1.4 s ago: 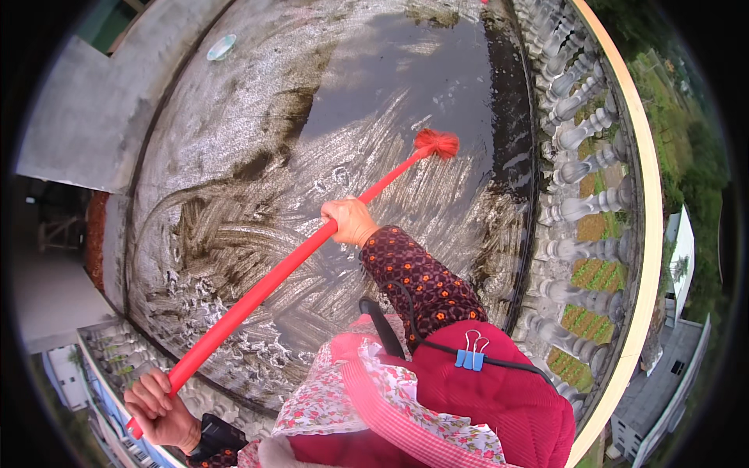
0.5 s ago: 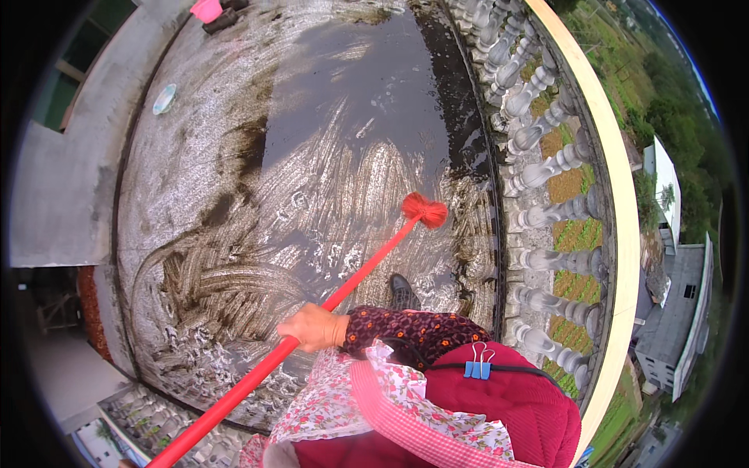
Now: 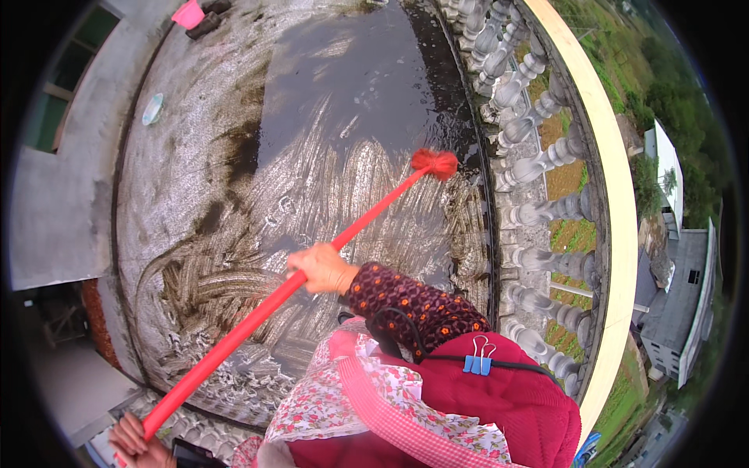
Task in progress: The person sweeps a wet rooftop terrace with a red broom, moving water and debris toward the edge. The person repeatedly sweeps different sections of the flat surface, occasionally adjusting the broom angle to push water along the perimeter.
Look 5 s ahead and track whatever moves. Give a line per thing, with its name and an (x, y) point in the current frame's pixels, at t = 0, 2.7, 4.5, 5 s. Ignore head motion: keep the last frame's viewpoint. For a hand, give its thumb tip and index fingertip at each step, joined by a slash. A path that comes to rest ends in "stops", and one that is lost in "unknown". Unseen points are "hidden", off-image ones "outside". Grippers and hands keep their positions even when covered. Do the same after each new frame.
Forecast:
red long-handled broom: (339, 242) (392, 178) (429, 122) (465, 168)
right hand: (298, 278)/(301, 272) (330, 229)/(331, 220) (361, 167)/(366, 159) (390, 205)/(396, 198)

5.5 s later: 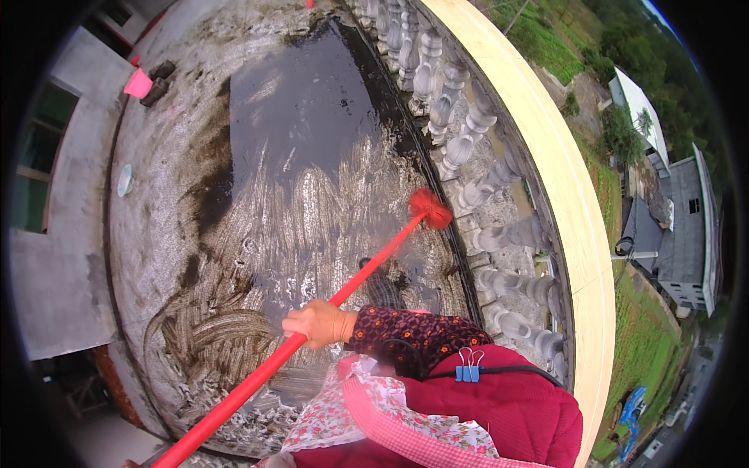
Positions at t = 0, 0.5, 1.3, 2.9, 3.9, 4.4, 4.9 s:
red long-handled broom: (338, 300) (329, 324) (325, 255) (273, 84) (264, 98) (263, 149) (239, 74)
right hand: (296, 334)/(297, 326) (288, 363)/(287, 356) (280, 291)/(278, 276) (285, 106)/(290, 103) (274, 101)/(280, 96) (293, 188)/(296, 182) (258, 91)/(261, 87)

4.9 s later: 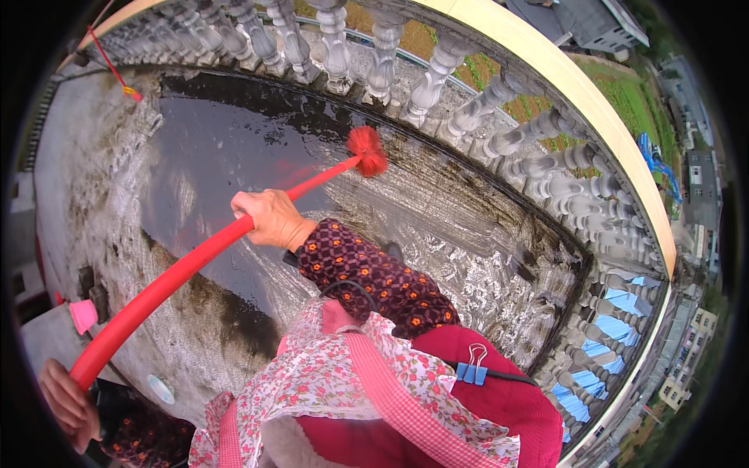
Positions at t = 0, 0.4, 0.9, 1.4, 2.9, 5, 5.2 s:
red long-handled broom: (236, 230) (314, 201) (237, 114) (261, 181) (217, 107) (322, 185) (367, 177)
right hand: (247, 218)/(248, 210) (356, 200)/(354, 190) (240, 142)/(238, 134) (286, 203)/(280, 196) (212, 180)/(205, 170) (332, 197)/(326, 194) (395, 218)/(387, 219)

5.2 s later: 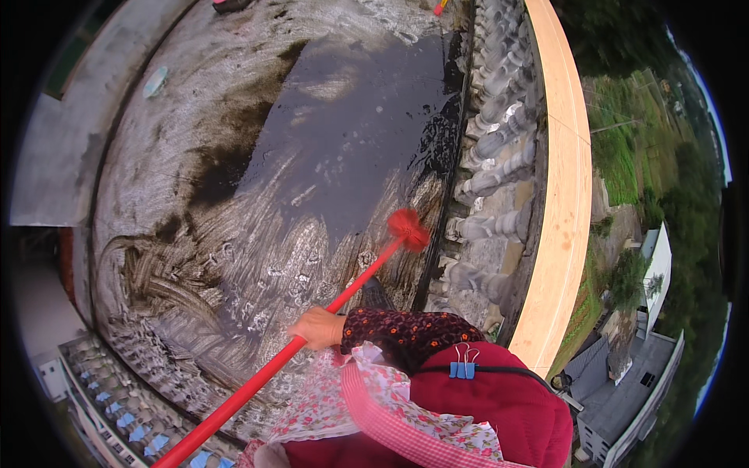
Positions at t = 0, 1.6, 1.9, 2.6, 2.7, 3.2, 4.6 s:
red long-handled broom: (335, 305) (261, 371) (244, 345) (222, 395) (206, 366) (171, 374) (148, 294)
right hand: (302, 336)/(299, 330) (263, 409)/(259, 406) (277, 314)/(273, 313) (250, 374)/(247, 373) (242, 331)/(240, 330) (213, 335)/(211, 333) (157, 320)/(155, 317)

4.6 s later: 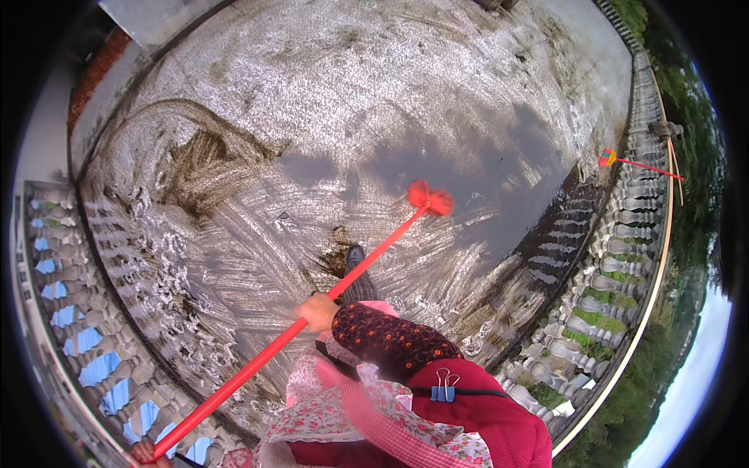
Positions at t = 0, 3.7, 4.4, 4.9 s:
red long-handled broom: (335, 292) (553, 169) (591, 196) (622, 267)
right hand: (308, 322)/(306, 317) (493, 134)/(498, 142) (535, 145)/(547, 146) (578, 181)/(573, 198)

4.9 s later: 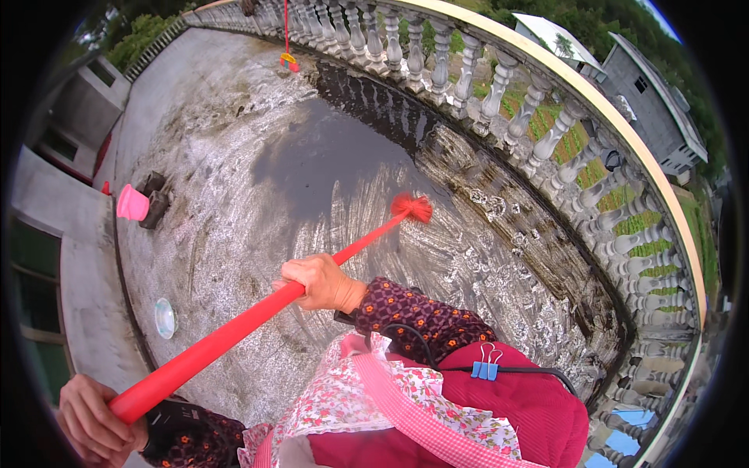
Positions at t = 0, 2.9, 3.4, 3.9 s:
red long-handled broom: (339, 259) (208, 165) (194, 190) (228, 202)
right hand: (281, 286)/(298, 282) (209, 180)/(219, 179) (200, 208)/(205, 205) (194, 227)/(198, 223)

